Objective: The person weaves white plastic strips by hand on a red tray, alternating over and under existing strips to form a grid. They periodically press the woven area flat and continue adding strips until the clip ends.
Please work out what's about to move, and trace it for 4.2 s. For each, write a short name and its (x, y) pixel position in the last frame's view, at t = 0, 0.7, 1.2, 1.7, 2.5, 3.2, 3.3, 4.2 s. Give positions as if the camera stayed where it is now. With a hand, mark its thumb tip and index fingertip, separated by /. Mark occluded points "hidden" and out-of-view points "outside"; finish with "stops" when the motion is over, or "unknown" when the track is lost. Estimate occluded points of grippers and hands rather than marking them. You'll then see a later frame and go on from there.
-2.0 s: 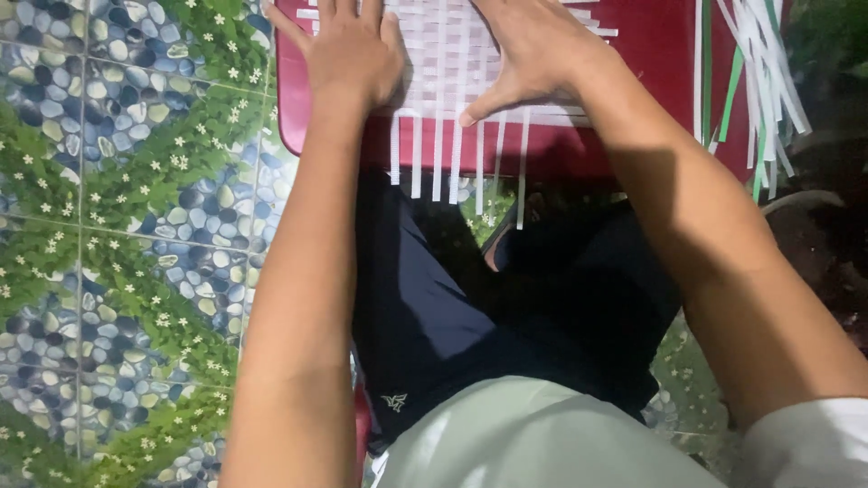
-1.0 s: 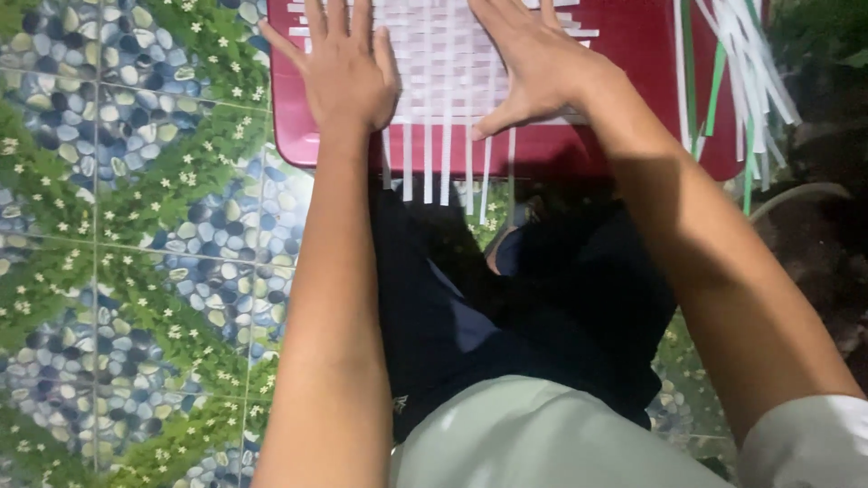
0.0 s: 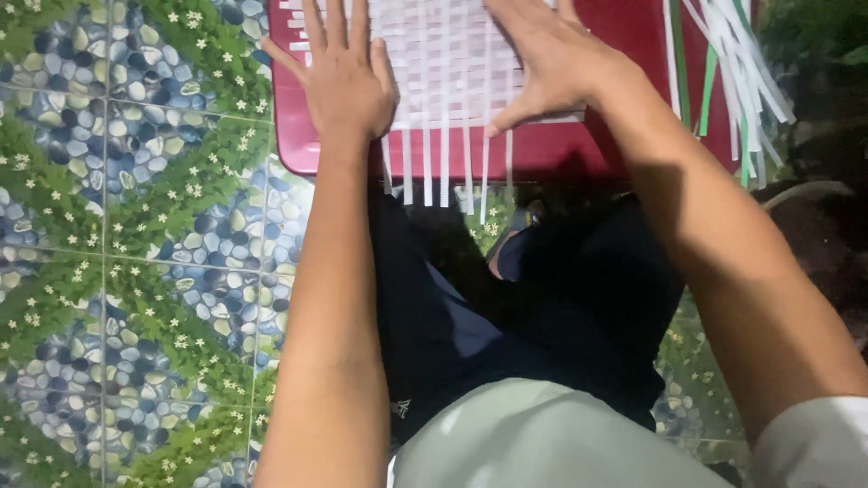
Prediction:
left hand: (378, 37)/outside (379, 34)/outside (375, 35)/outside (377, 33)/outside (389, 30)/outside (501, 272)/(508, 288) (504, 285)/(496, 306) (488, 292)/(476, 274)
right hand: (494, 136)/outside (504, 132)/(481, 7) (514, 141)/outside (523, 129)/outside (622, 190)/(639, 147) (671, 145)/(693, 122) (682, 134)/(709, 113) (700, 140)/(717, 129)

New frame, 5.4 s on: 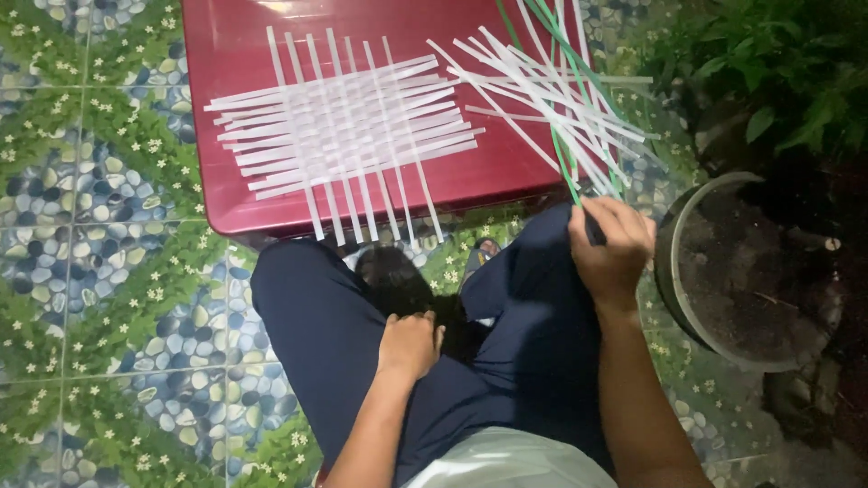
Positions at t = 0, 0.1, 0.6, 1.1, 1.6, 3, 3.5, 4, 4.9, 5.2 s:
white plastic strip: hidden hidden hidden hidden (543, 112) (566, 158) (531, 185) (505, 189) (493, 187) (494, 184)
white plastic strip: (505, 117) (505, 117) (505, 117) (505, 117) (505, 117) (465, 154) stops
green plastic strip: (563, 160) (561, 147) (559, 139) stops
left hand: (440, 330)/(429, 320) (439, 331)/(428, 322) (441, 333)/(432, 322) (401, 276)/(411, 283) (418, 236)/(427, 246) (375, 224)/(424, 233) (380, 228)/(427, 244) (372, 225)/(427, 238) (388, 227)/(414, 247) (385, 232)/(414, 247)
right hand: (576, 209)/(580, 203) (568, 191)/(573, 182) (594, 150)/(571, 126) (522, 107)/(526, 109) (508, 113)/(514, 101) (521, 155)/(517, 151) (508, 189)/(504, 181) (474, 194)/(465, 188) (477, 191)/(468, 186) (479, 186)/(466, 180)

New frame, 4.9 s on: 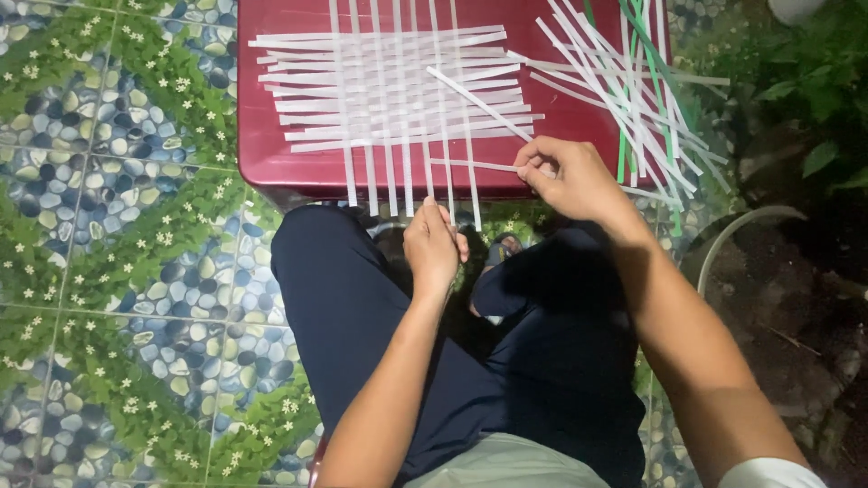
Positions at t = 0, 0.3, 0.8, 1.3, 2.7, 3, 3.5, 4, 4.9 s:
woven white strip mat: (389, 88) (392, 89) (393, 115) (394, 115) (388, 107) stops
white plastic strip: (549, 174) (550, 171) (545, 196) (551, 206) (540, 196) (542, 197) (545, 201) (509, 198) (503, 186)
white plastic strip: (519, 131) (519, 131) (516, 156) stops
left hand: (426, 200)/(452, 225) (423, 205)/(451, 225) (428, 226)/(454, 246) (428, 229)/(453, 246) (373, 219)/(423, 230) (391, 218)/(426, 230) (390, 219)/(429, 233) (389, 220)/(427, 231) (369, 219)/(390, 242)
right hand: (530, 175)/(521, 169) (533, 170)/(520, 162) (522, 197)/(510, 190) (528, 207)/(517, 200) (513, 201)/(502, 197) (518, 204)/(506, 199) (517, 206)/(506, 200) (489, 204)/(479, 192) (483, 199)/(470, 181)

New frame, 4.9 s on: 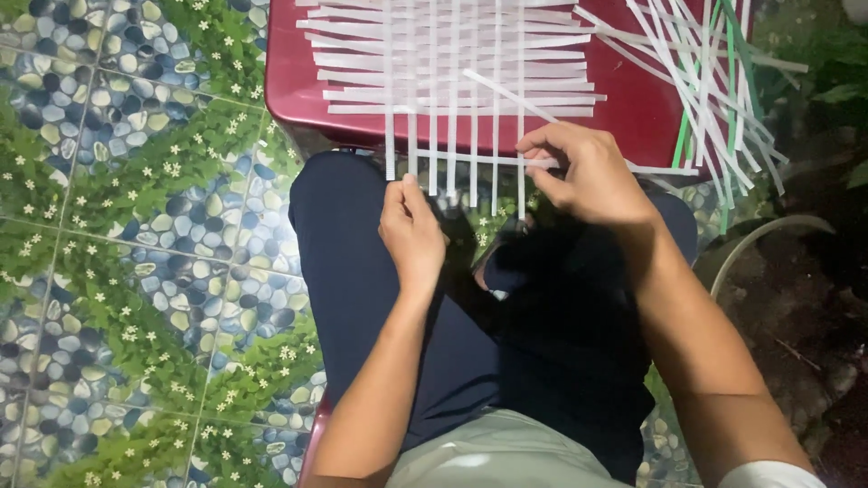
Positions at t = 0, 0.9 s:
left hand: (402, 182)/(421, 210) (374, 186)/(432, 212)
right hand: (531, 175)/(521, 154) (558, 179)/(553, 169)

